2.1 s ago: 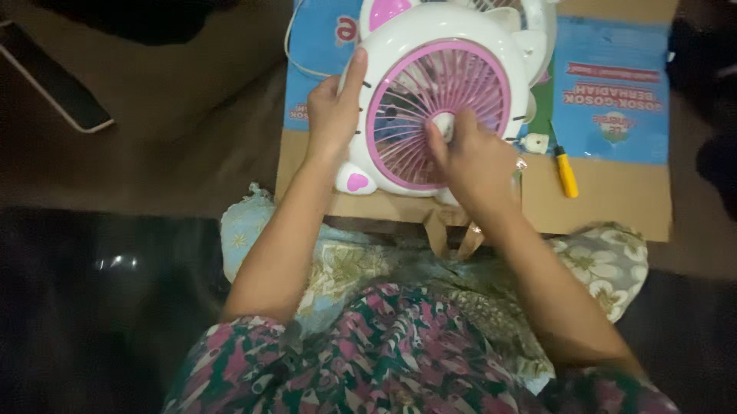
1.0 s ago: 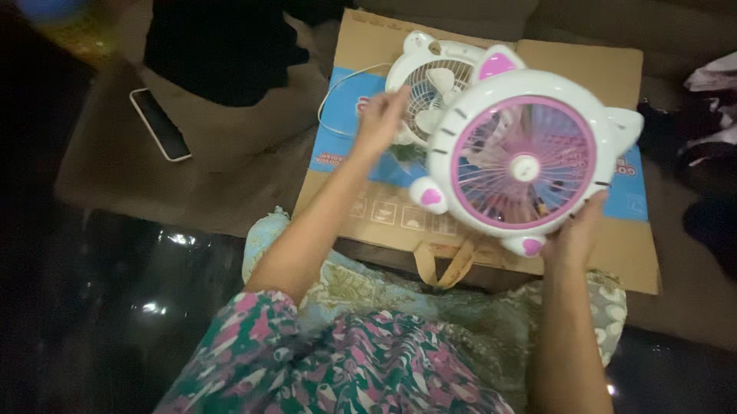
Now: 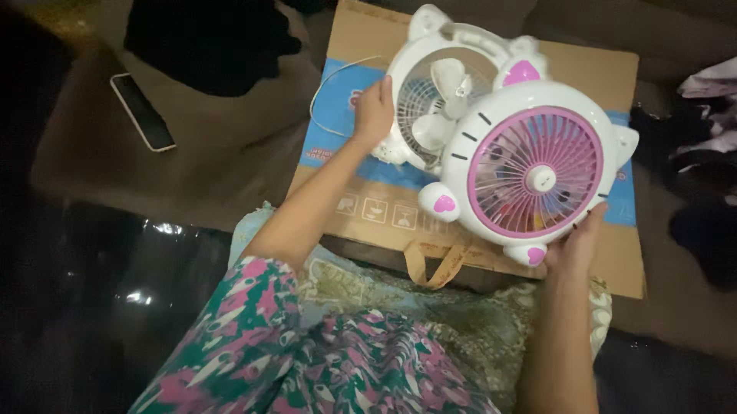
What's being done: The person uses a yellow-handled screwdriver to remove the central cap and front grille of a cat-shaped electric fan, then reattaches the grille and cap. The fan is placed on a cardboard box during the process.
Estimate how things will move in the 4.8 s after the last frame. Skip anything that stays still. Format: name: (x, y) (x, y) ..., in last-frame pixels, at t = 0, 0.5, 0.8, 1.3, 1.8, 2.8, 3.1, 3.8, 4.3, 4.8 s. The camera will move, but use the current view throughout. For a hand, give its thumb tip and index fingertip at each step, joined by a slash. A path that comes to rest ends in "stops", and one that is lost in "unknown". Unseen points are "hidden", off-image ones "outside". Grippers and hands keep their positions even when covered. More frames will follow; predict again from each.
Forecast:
white cat-shaped fan front cover with pink grille: (537, 168) (477, 159) (472, 162) (471, 168) (475, 171) (480, 171) (475, 173) (468, 173) (467, 171) (460, 175)
white fan rear housing with blades: (451, 101) (458, 147) (450, 145) (502, 143) (472, 148) (467, 139) (493, 127) (452, 131) (444, 109) (454, 130)
left hand: (389, 78)/(392, 89) (384, 138)/(387, 129) (391, 153)/(394, 137) (378, 149)/(389, 144) (379, 155)/(389, 151) (382, 161)/(390, 152) (387, 158)/(395, 135) (402, 182)/(380, 153) (417, 140)/(395, 101) (407, 132)/(393, 100)
right hand: (605, 206)/(580, 184) (565, 179)/(539, 158) (560, 181)/(534, 160) (562, 195)/(539, 172) (567, 195)/(550, 175) (571, 192)/(549, 165) (568, 194)/(560, 179) (568, 194)/(551, 163) (571, 188)/(548, 156) (561, 186)/(541, 157)

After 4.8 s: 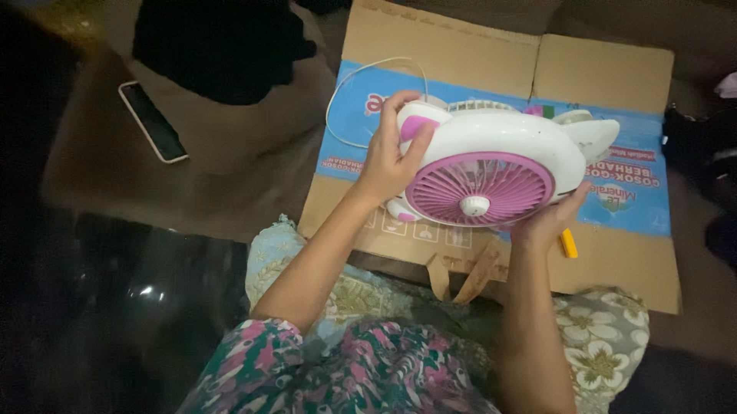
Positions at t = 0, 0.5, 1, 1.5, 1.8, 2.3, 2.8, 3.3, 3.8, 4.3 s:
white cat-shaped fan front cover with pink grille: (484, 173) (481, 171) (479, 167) (479, 165) (481, 171) (478, 170) (467, 159) (467, 160) (469, 157) (473, 157)
white fan rear housing with blades: (486, 140) (487, 143) (485, 147) (486, 145) (485, 146) (479, 146) (468, 140) (466, 142) (466, 139) (472, 141)
left hand: (430, 130)/(416, 95) (430, 117)/(411, 93) (416, 106)/(400, 91) (420, 103)/(408, 86) (429, 117)/(423, 102) (436, 120)/(426, 110) (435, 102)/(433, 84) (407, 210)/(376, 148) (415, 207)/(377, 164) (407, 201)/(382, 173)
right hand: (592, 185)/(572, 152) (581, 188)/(564, 163) (590, 142)/(597, 127) (577, 135)/(581, 120) (586, 143)/(585, 131) (585, 144)/(601, 128) (427, 152)/(461, 92) (435, 144)/(465, 82) (432, 144)/(456, 70) (447, 139)/(479, 72)

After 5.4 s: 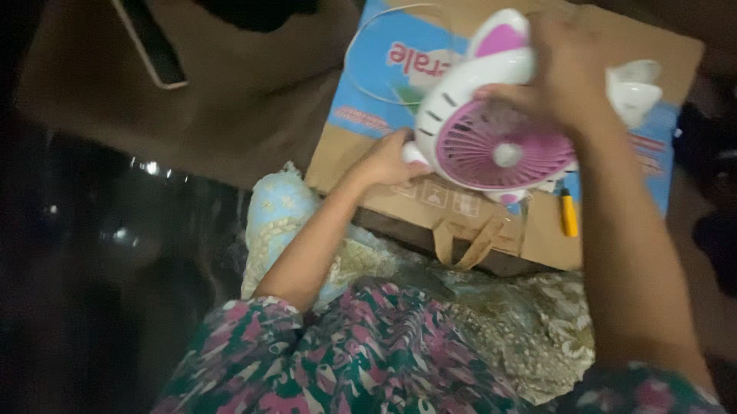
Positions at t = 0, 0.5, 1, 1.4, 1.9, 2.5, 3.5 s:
white cat-shaped fan front cover with pink grille: (515, 127) (512, 135) (510, 128) (513, 130) (532, 139) (525, 137) (521, 138)
white fan rear housing with blades: (521, 106) (526, 116) (525, 111) (529, 113) (551, 120) (539, 119) (533, 119)
pink plastic bow: (576, 101) (576, 101) (576, 101) (576, 101) (576, 101) (692, 125) (624, 139)
left hand: (430, 173)/(418, 138) (477, 109)/(474, 50) (458, 110)/(457, 59) (519, 105)/outside (598, 121)/(597, 93) (605, 125)/(609, 95) (600, 127)/(624, 97)
right hand: (483, 98)/(529, 37) (535, 77)/(578, 36) (598, 136)/(598, 123) (598, 134)/(598, 120) (598, 122)/(608, 113) (686, 144)/(697, 135) (646, 166)/(650, 151)

